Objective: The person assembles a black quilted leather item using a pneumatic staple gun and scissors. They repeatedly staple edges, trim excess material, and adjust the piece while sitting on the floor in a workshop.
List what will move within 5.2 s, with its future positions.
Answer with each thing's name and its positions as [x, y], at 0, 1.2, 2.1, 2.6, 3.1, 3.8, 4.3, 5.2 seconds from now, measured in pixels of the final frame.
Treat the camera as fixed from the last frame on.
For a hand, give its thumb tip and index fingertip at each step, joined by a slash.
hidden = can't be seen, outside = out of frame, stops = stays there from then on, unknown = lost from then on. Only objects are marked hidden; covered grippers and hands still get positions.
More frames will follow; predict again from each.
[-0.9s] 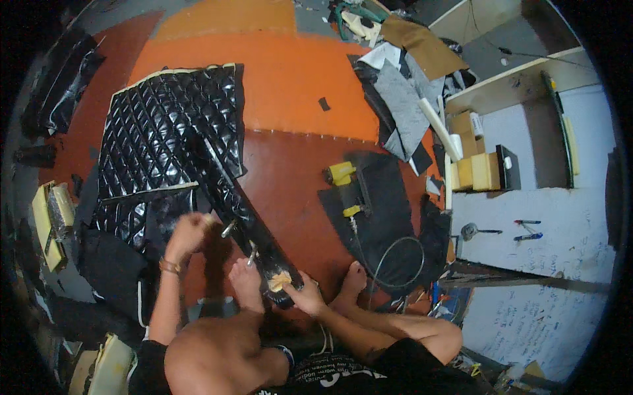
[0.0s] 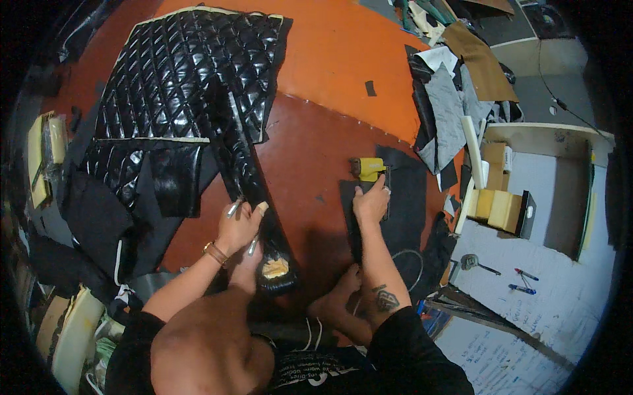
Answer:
long black leather headrest with metal prongs: [246, 185] [248, 183] [246, 173] [247, 187] [297, 149] [305, 139] [323, 181] [272, 228]
yellow pneumatic staple gun: [372, 180] [314, 220] [306, 193] [391, 208] stops
left hand: [262, 207]/[249, 220] [263, 208]/[253, 218] [259, 211]/[253, 218] [213, 256]/[210, 251] [253, 167]/[267, 152] [223, 120]/[237, 104] [262, 245]/[254, 233] [255, 169]/[246, 188]
right hand: [357, 190]/[385, 175] [313, 228]/[308, 212] [310, 199]/[305, 183] [305, 278]/[323, 261] [380, 211]/[391, 208] [302, 208]/[298, 205] [307, 197]/[313, 184] [278, 255]/[286, 233]

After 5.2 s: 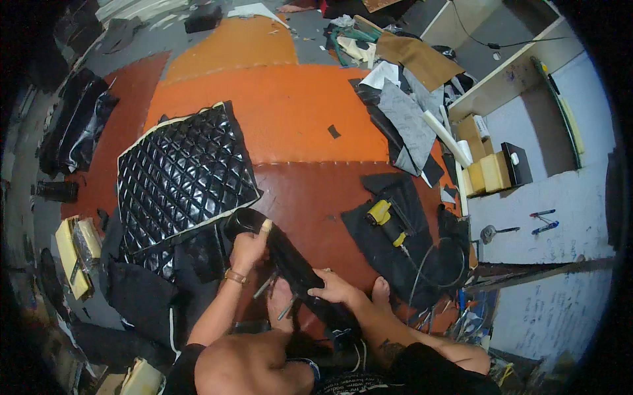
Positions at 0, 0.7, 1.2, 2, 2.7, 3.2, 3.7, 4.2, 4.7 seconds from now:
yellow pneumatic staple gun: [388, 221] [388, 221] [388, 221] [388, 221] [387, 213] [334, 234] [303, 235] [351, 222] [348, 235]
left hand: [265, 227]/[264, 244] [264, 225]/[258, 247] [259, 232]/[253, 252] [270, 238]/[264, 243] [269, 243]/[258, 257] [274, 239]/[268, 252] [274, 239]/[269, 252] [290, 249]/[278, 260] [277, 254]/[261, 273]
right hand: [308, 292]/[310, 272] [271, 251]/[274, 252] [268, 258]/[269, 259] [270, 263]/[273, 263] [387, 224]/[398, 202] [342, 241]/[322, 228] [315, 238]/[304, 228] [353, 235]/[346, 213] [294, 297]/[316, 267]

